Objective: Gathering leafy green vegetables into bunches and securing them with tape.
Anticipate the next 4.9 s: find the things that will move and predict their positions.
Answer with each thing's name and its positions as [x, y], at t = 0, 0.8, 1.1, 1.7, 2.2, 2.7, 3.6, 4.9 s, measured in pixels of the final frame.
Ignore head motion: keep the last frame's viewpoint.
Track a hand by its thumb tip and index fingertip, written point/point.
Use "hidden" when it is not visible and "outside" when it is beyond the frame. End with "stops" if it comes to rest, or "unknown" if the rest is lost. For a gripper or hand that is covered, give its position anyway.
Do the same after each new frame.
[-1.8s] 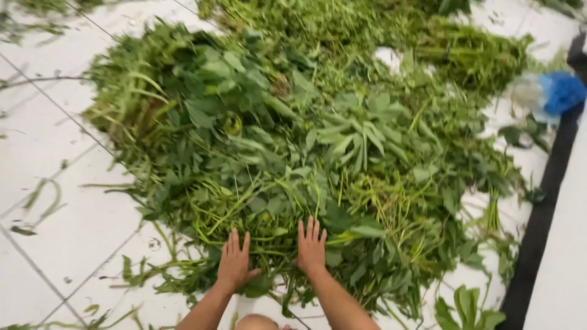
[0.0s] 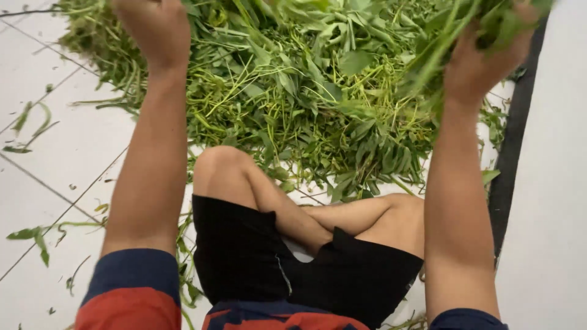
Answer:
tangle of thin green stems: hidden hidden hidden hidden [370, 102] [376, 108] [352, 83] [314, 116]
handful of broad green leaves: hidden [360, 34] [360, 34] [354, 20] hidden hidden hidden hidden
left hand: outside [300, 127]/[296, 127] [307, 132]/[301, 133] [309, 142]/[304, 139] [312, 142]/[300, 141] [308, 145]/[300, 143] [303, 128]/[304, 129] [309, 136]/[310, 134]
right hand: [472, 8]/[475, 14] [360, 99]/[396, 118] [345, 75]/[378, 89] [322, 41]/[338, 26] [323, 87]/[336, 82] [365, 133]/[387, 128] [342, 112]/[359, 91] [309, 145]/[318, 142]

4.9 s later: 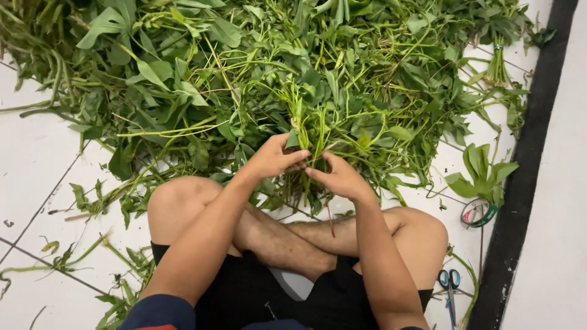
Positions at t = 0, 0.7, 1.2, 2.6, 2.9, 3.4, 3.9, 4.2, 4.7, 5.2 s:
tangle of thin green stems: [310, 133] [315, 132] [326, 126] [324, 118] [299, 114] [292, 114] [318, 131] [309, 140] [281, 159] [281, 159]
left hand: [304, 153]/[305, 148] [279, 126]/[277, 128] [289, 133]/[280, 134] [295, 129]/[283, 137] [287, 116]/[292, 122] [295, 136]/[292, 144] [286, 138]/[278, 140] [276, 157]/[270, 154] [171, 163]/[175, 164] [176, 145]/[184, 150]
right hand: [305, 170]/[315, 159] [344, 139]/[355, 142] [408, 99]/[420, 97] [353, 93]/[360, 92] [285, 134]/[279, 131] [304, 143]/[301, 144] [329, 178]/[351, 173] [351, 155]/[352, 153] [255, 102]/[283, 63] [175, 52]/[181, 25]

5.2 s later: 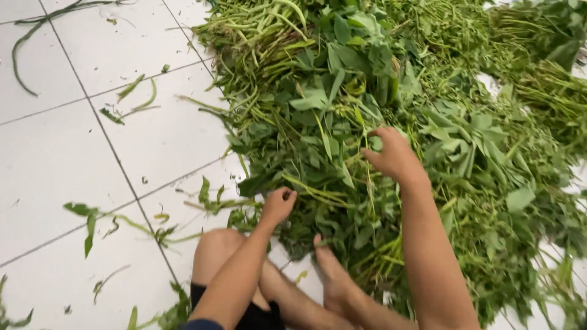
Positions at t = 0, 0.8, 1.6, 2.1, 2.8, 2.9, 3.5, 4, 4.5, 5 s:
large armful of leafy stems: [307, 50] [307, 50] [302, 48] [312, 50] [337, 37] [356, 36] [561, 89] [427, 190] [438, 215] [438, 215]
left hand: [294, 193]/[293, 198] [287, 217]/[282, 222] [279, 47]/[273, 65] [292, 37]/[272, 47] [346, 76]/[310, 65] [372, 82]/[329, 65] [571, 174]/[503, 114] [303, 173]/[304, 177] [158, 216]/[199, 220] [228, 193]/[248, 199]
right hand: [362, 151]/[370, 135] [250, 37]/[260, 14] [274, 81]/[288, 83] [303, 48]/[301, 73] [330, 76]/[314, 88] [342, 85]/[325, 97] [424, 183]/[406, 189] [430, 237]/[422, 240] [412, 234]/[411, 240] [381, 252]/[415, 255]

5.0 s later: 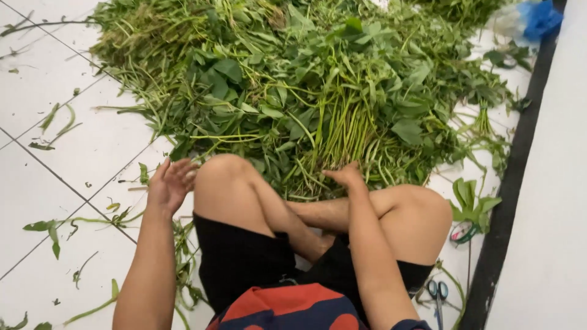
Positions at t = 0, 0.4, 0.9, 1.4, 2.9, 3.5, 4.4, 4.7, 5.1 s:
small bunch of water spinach: hidden hidden hidden [335, 149] [329, 151] [329, 154] [308, 145] [307, 146] [300, 126]
left hand: [164, 157]/[186, 158] [169, 150]/[185, 149] [270, 138]/[273, 139] [346, 166]/[338, 167] [337, 182]/[318, 171] [345, 177]/[323, 176] [299, 179]/[301, 173] [298, 182]/[299, 176] [293, 168]/[301, 154]
right hand: [321, 168]/[357, 163] [337, 151]/[352, 153] [344, 156]/[355, 158] [321, 175]/[333, 174] [342, 154]/[362, 157] [340, 153]/[342, 161] [332, 164]/[341, 167] [380, 132]/[388, 121] [375, 111]/[368, 111]

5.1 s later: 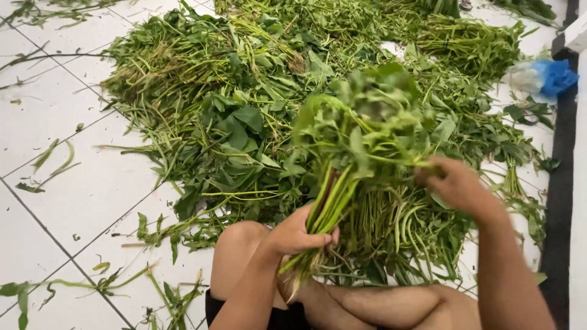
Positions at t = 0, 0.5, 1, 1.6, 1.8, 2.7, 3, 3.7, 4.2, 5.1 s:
small bunch of water spinach: [335, 188] [329, 178] [337, 188] [334, 192] [332, 189] [332, 197] [333, 202] [336, 199] [335, 202] [382, 207]
left hand: [327, 240]/[336, 222] [333, 200]/[330, 203] [343, 215]/[340, 217] [344, 211]/[337, 212] [347, 212]/[335, 212] [343, 217]/[336, 219] [347, 220]/[336, 222] [345, 218]/[336, 222] [346, 227]/[338, 225] [360, 260]/[355, 228]
right hand: [421, 173]/[409, 170] [382, 203]/[387, 218] [376, 221]/[374, 233] [397, 184]/[391, 186] [524, 157]/[508, 166] [359, 214]/[357, 212] [349, 215]/[347, 213] [336, 232]/[334, 226] [333, 229]/[333, 228] [355, 220]/[358, 218]

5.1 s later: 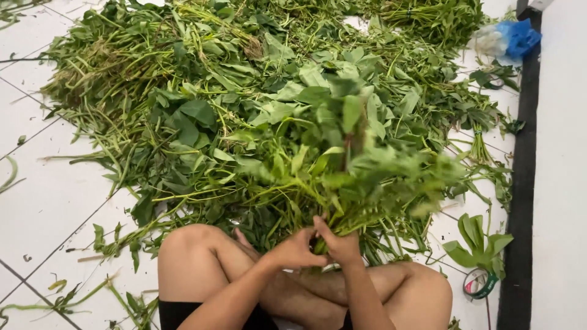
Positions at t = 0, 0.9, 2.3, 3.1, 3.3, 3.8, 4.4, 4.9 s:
green tape roll: [479, 283] [479, 283] [422, 271] [310, 279] [312, 295] [305, 310] hidden hidden
small bunch of water spinach: [344, 206] [298, 215] [311, 221] [304, 225] [308, 237] [302, 236] [289, 251] [289, 263]
left hand: [324, 264]/[321, 230] [300, 239]/[298, 242] [309, 237]/[309, 240] [306, 262]/[307, 243] [307, 270]/[310, 253] [306, 273]/[306, 254] [283, 286]/[291, 265] [285, 295]/[292, 269]
right hand: [317, 222]/[320, 220] [448, 313]/[448, 306] [408, 259]/[411, 254] [307, 259]/[309, 259] [309, 271]/[311, 270] [315, 290]/[313, 282] [290, 278]/[290, 249] [290, 283]/[302, 245]

